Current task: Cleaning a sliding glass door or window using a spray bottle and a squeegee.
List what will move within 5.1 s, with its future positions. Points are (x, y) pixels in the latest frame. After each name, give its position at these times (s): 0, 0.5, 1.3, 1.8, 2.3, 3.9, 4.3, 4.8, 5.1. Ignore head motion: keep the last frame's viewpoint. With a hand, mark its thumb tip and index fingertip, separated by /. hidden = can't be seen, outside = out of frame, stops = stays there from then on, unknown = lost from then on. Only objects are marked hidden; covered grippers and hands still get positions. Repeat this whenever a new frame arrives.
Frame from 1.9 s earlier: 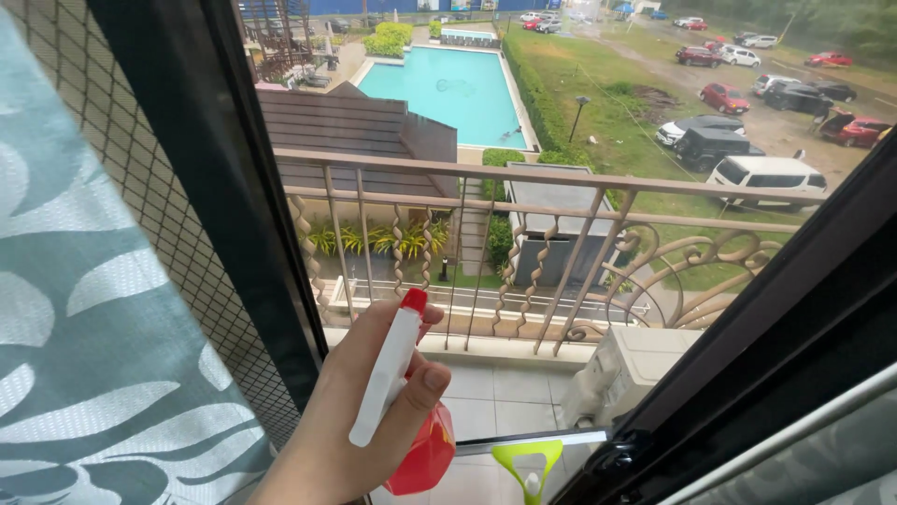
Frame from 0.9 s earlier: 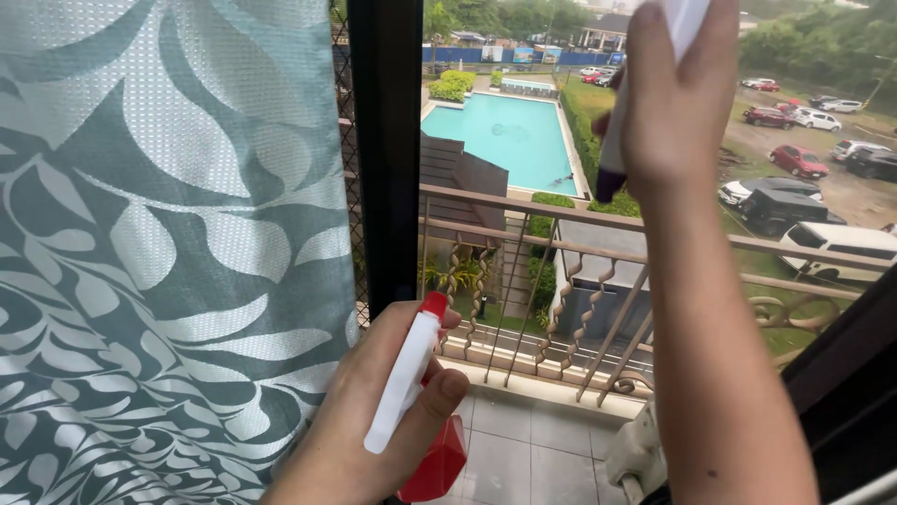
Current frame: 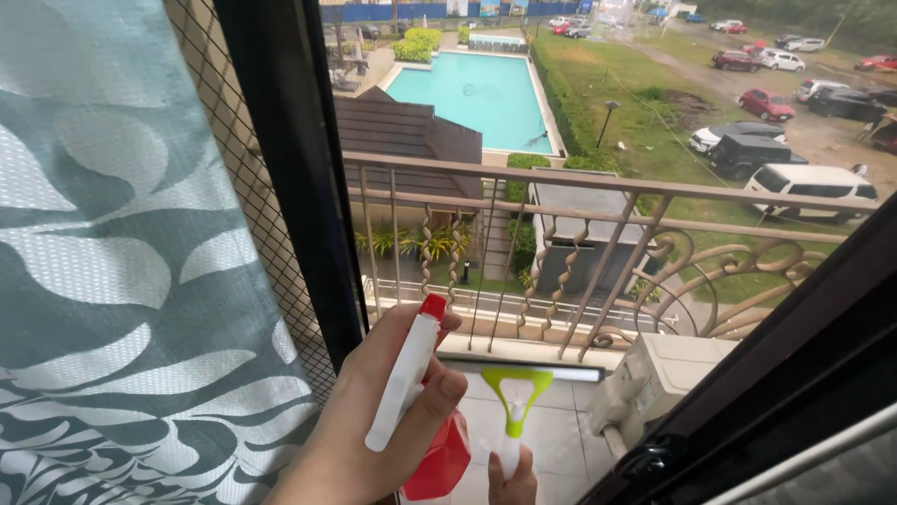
red spray bottle with white trigger head: (425, 418) (418, 426) (341, 419) (375, 424) (409, 439) (456, 460) (427, 475) (418, 474) (457, 461)
green and white squeegee: (514, 418) (535, 449) outside outside (466, 263) hidden (465, 407) (465, 394) (584, 412)
left hand: (464, 370)/(448, 323) (459, 374)/(442, 324) (388, 359)/(373, 303) (421, 374)/(406, 321) (443, 399)/(427, 341) (481, 417)/(461, 345) (462, 423)/(451, 370) (452, 421)/(441, 364) (492, 419)/(483, 364)
right hand: (493, 453)/(509, 444) (508, 464)/(518, 459) outside (439, 121)/(477, 102) (436, 336)/(458, 320) unknown

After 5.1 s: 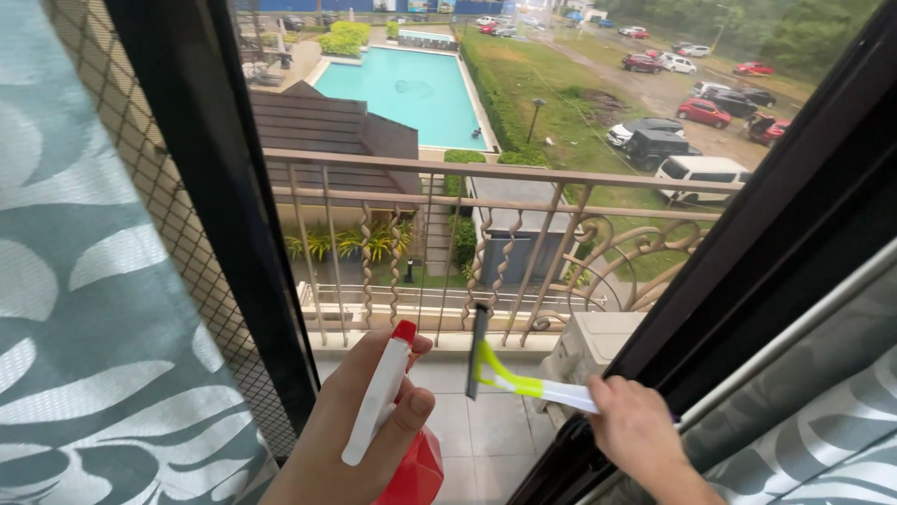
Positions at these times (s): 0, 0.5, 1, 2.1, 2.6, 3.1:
red spray bottle with white trigger head: (399, 432) (430, 423) (388, 431) (394, 440) (433, 412) (400, 424)
green and white squeegee: (521, 384) (651, 395) (655, 414) (467, 263) (748, 308) (708, 275)
left hand: (429, 390)/(419, 343) (456, 387)/(441, 333) (416, 387)/(411, 343) (426, 392)/(417, 348) (472, 377)/(471, 338) (441, 380)/(438, 339)
right hand: (594, 413)/(593, 385) (731, 452)/(734, 419) (704, 436)/(712, 419) (538, 297)/(567, 279) (808, 367)/(852, 380) (760, 332)/(767, 321)

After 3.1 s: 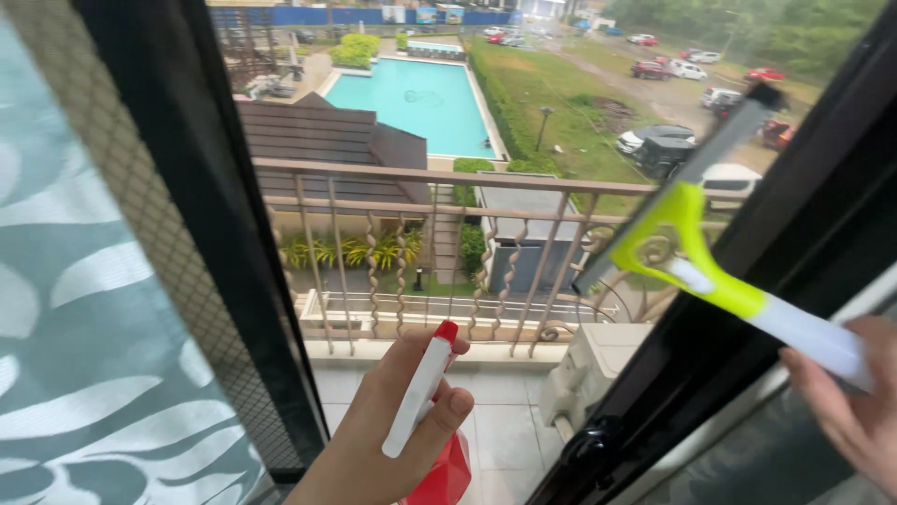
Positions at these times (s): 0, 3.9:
red spray bottle with white trigger head: (430, 432) (508, 359)
left hand: (468, 392)/(464, 352) (551, 320)/(544, 276)

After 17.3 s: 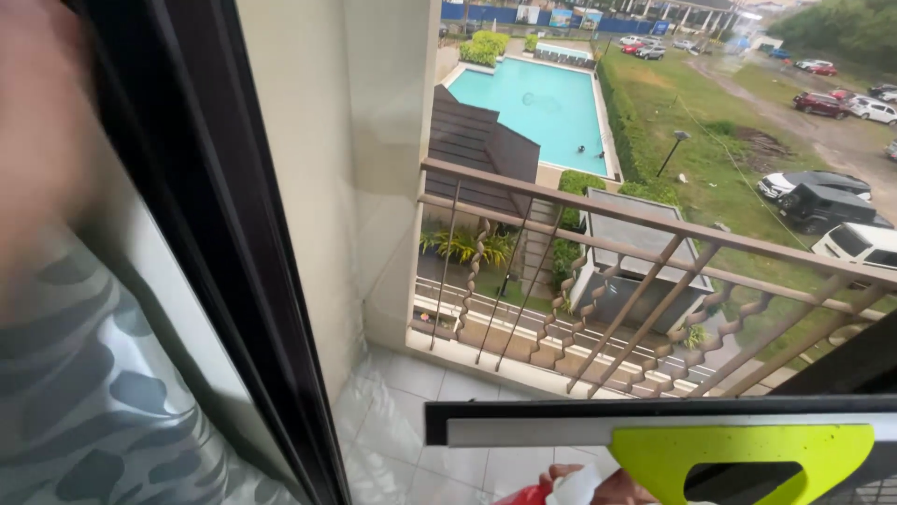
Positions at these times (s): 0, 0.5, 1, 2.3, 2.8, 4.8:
red spray bottle with white trigger head: hidden (465, 471) (401, 424) (494, 400) (560, 369) (366, 410)
green and white squeegee: hidden (566, 435) (568, 393) (822, 128) outside hidden

